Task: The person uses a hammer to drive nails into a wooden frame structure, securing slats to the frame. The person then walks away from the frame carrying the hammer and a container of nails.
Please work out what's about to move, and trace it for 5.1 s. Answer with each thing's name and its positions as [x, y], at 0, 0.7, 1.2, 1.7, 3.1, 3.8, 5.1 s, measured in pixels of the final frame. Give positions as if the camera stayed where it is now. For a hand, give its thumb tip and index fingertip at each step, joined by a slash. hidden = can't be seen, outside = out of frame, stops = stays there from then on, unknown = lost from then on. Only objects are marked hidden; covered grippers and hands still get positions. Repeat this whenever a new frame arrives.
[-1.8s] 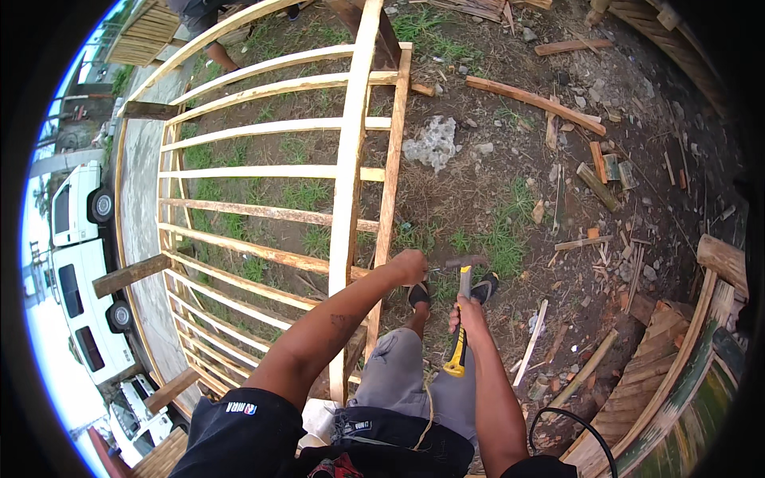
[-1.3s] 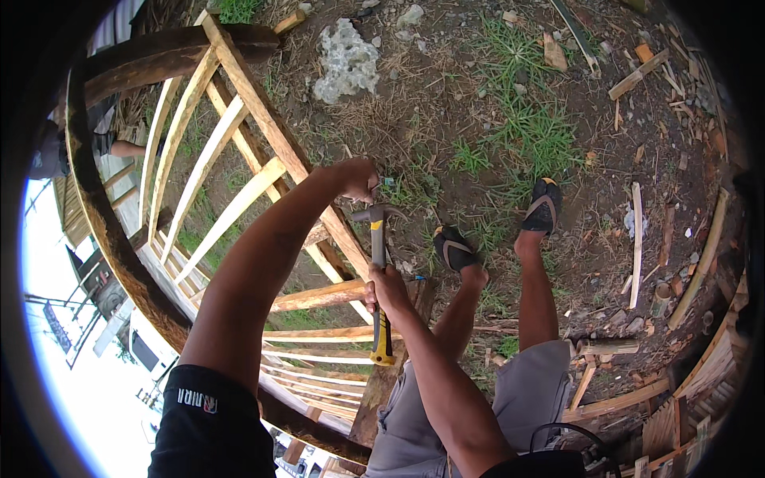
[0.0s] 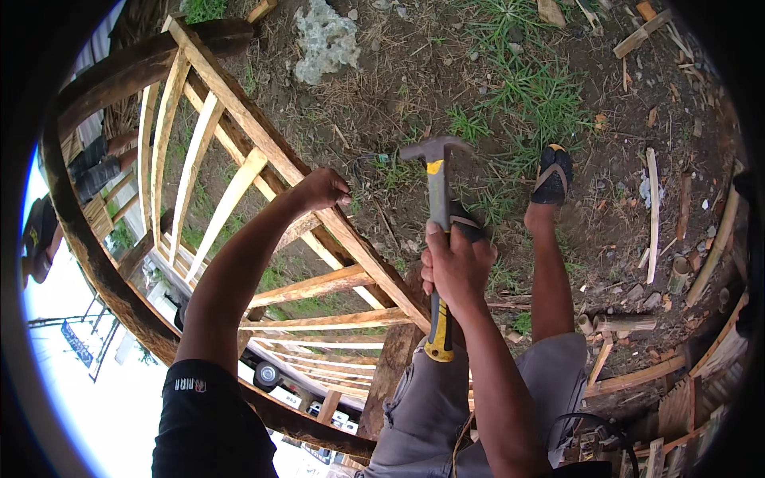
yellow and grey claw hammer: [439, 239] [528, 211] [555, 204] [482, 219] [384, 238] [566, 196] [593, 193]
left hand: [347, 201]/[345, 199] [346, 196]/[332, 201] [346, 197]/[340, 200] [352, 197]/[330, 204] [305, 219]/[327, 216] [296, 221]/[323, 224] [295, 222]/[325, 225]
right hand: [424, 225]/[427, 241] [525, 203]/[520, 216] [537, 190]/[516, 199] [490, 196]/[474, 209] [387, 242]/[396, 232] [547, 166]/[530, 181] [567, 189]/[549, 204]

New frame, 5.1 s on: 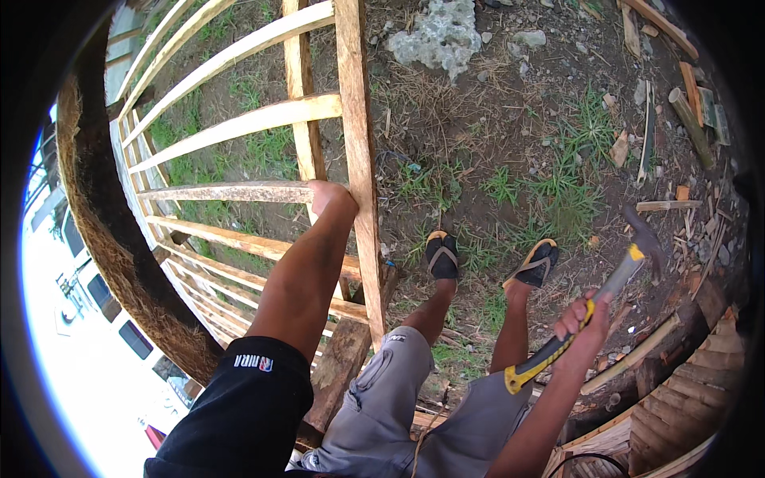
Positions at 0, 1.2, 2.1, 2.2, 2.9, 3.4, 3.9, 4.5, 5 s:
yellow and grey claw hammer: [589, 311] [385, 278] outside outside outside [430, 415] [385, 307] [435, 356] [429, 332]
steel nail: hidden hidden hidden hidden outside [264, 362] [315, 339] [482, 446] [401, 255]
left hand: [308, 183]/[330, 199] [308, 177]/[328, 192] outside outside outside [270, 376]/[276, 379] [323, 351]/[326, 355] [423, 450]/[409, 434] [394, 265]/[389, 258]
right hand: [576, 300]/[558, 301] [399, 260]/[391, 274] outside outside outside [420, 419]/[428, 403] [395, 328]/[392, 305] [426, 349]/[430, 348] [426, 324]/[425, 326]

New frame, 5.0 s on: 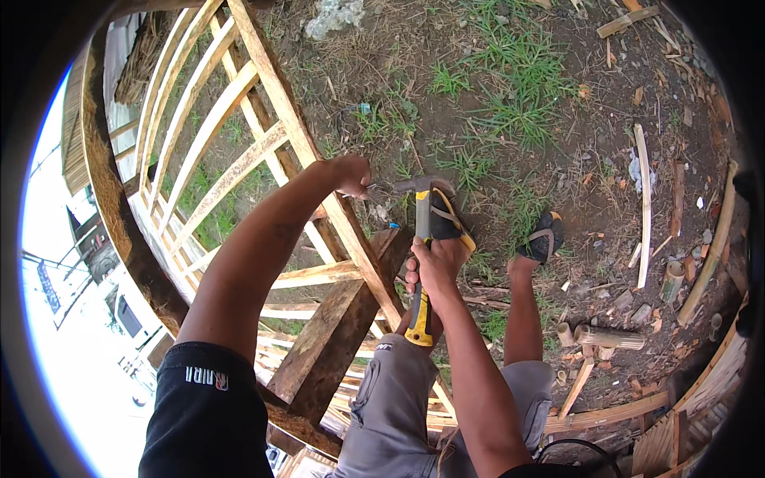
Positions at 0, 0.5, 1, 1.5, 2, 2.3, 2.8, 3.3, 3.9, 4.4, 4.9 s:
yellow and grey claw hammer: [422, 253] [440, 235] [422, 238] [385, 262] [372, 258] [639, 257] [649, 262] [641, 276] [550, 262] [484, 245] [540, 351]
steel nail: [372, 185] [360, 187] [360, 189] [360, 193] [351, 196] [351, 196] [351, 196] [351, 196] hidden hidden hidden
left hand: [363, 194]/[356, 189] [357, 196]/[348, 196] [360, 196]/[348, 196] [357, 195]/[349, 195] [303, 212]/[320, 217] [313, 204]/[330, 201] [313, 203]/[331, 199] [317, 203]/[333, 200] [313, 206]/[334, 200] [315, 210]/[336, 203] [426, 273]/[434, 263]
right hand: [412, 240]/[416, 248] [425, 227]/[426, 237] [428, 223]/[426, 234] [393, 238]/[394, 253] [447, 230]/[446, 234] [627, 226]/[616, 236] [623, 240]/[616, 253] [610, 251]/[605, 263] [547, 224]/[545, 231] [461, 223]/[467, 237] [516, 338]/[525, 347]

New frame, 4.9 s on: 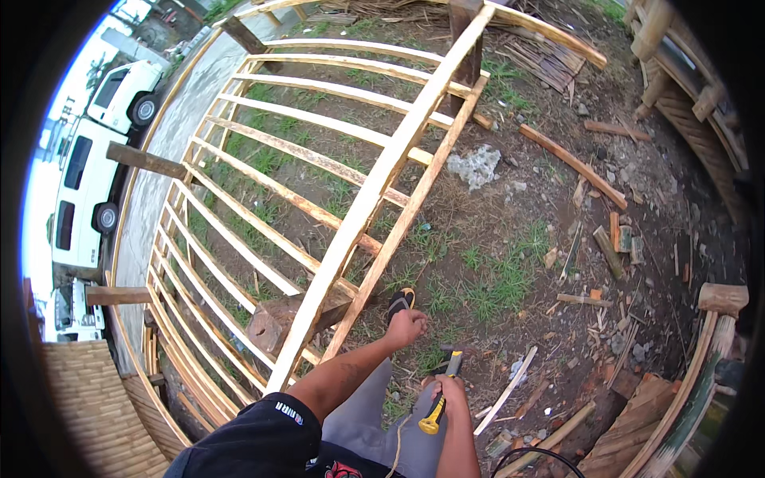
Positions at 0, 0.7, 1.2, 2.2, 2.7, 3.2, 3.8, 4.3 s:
yellow and grey claw hammer: [445, 385] [346, 435] [246, 472] outside [205, 458] [234, 433] [284, 440] [283, 442]
left hand: [420, 320]/[422, 319] [210, 460]/[213, 449] outside unknown
right hand: [437, 373]/[440, 379] [334, 434]/[345, 434] [252, 477]/[254, 474] outside [205, 463]/[211, 458] [234, 443]/[242, 438] [266, 440]/[280, 434] [268, 444]/[285, 441]

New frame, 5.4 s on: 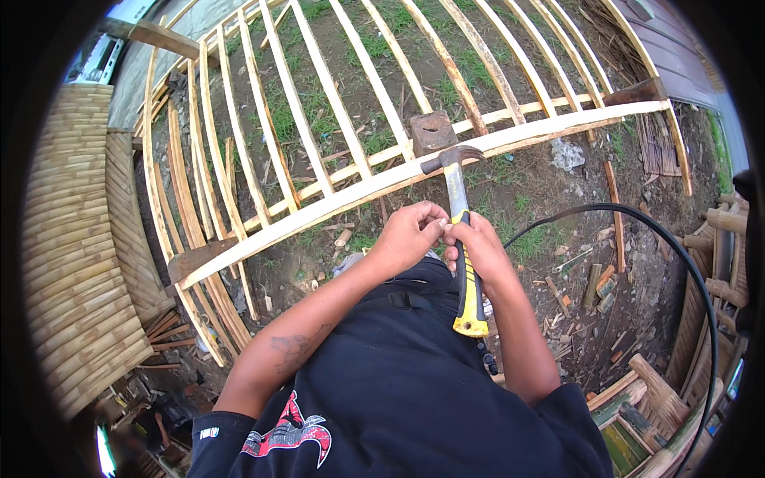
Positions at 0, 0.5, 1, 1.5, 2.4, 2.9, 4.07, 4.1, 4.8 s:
yellow and grey claw hammer: [461, 233] [389, 246] [334, 308] [291, 390] [259, 402] [239, 386] [265, 313] [267, 312] [262, 353]
left hand: [442, 224]/[444, 224] [359, 225]/[370, 223] [309, 285]/[323, 280] [276, 391]/[274, 380] [244, 395]/[244, 389] [226, 375]/[226, 377] [253, 329]/[236, 299] [255, 329]/[236, 299] [269, 379]/[250, 368]
right hand: [446, 224]/[450, 231] [372, 257]/[369, 247] [327, 337]/[333, 314] [316, 398]/[285, 384] [258, 375]/[260, 377] [228, 367]/[213, 370] [289, 330]/[282, 307] [290, 329]/[282, 307] [248, 356]/[258, 352]

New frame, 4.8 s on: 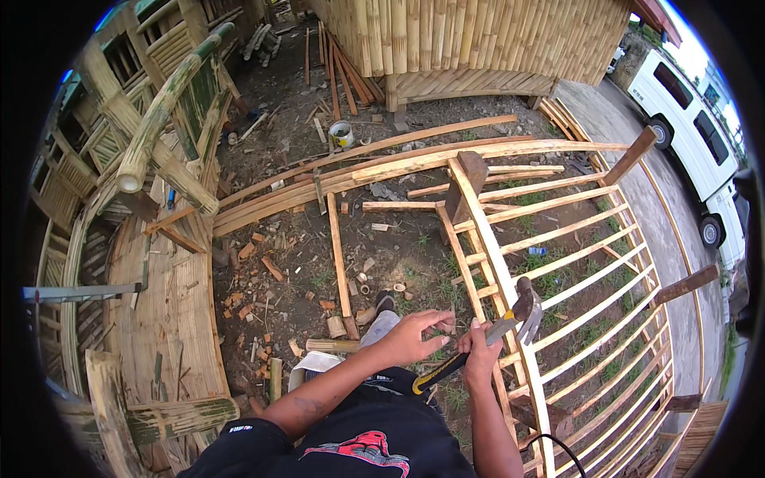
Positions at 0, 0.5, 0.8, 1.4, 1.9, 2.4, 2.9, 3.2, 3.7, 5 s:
yellow and grey claw hammer: [480, 343] [382, 172] [360, 118] [378, 116] [400, 120] [430, 97] [467, 91] [486, 94] [516, 101] [600, 133]
long pale wooden plank: [502, 149] [502, 149] [502, 170] [510, 193] [505, 191] [530, 178] [556, 186] [549, 190] [541, 282] [541, 282]
left hand: [445, 339]/[453, 313] [398, 153]/[395, 153] [366, 115]/[363, 115] [385, 115]/[385, 115] [402, 119]/[407, 122] [432, 97]/[436, 100] [485, 98]/[489, 99] [501, 102]/[504, 104] [531, 110]/[534, 112] [595, 119]/[595, 121]
right hand: [473, 320]/[477, 333] [374, 186]/[381, 178] [409, 154]/[423, 155] [407, 178]/[437, 184] [400, 182]/[430, 184] [437, 159]/[442, 162] [498, 163]/[516, 169] [497, 167]/[507, 173] [524, 138]/[529, 145] [601, 129]/[600, 132]

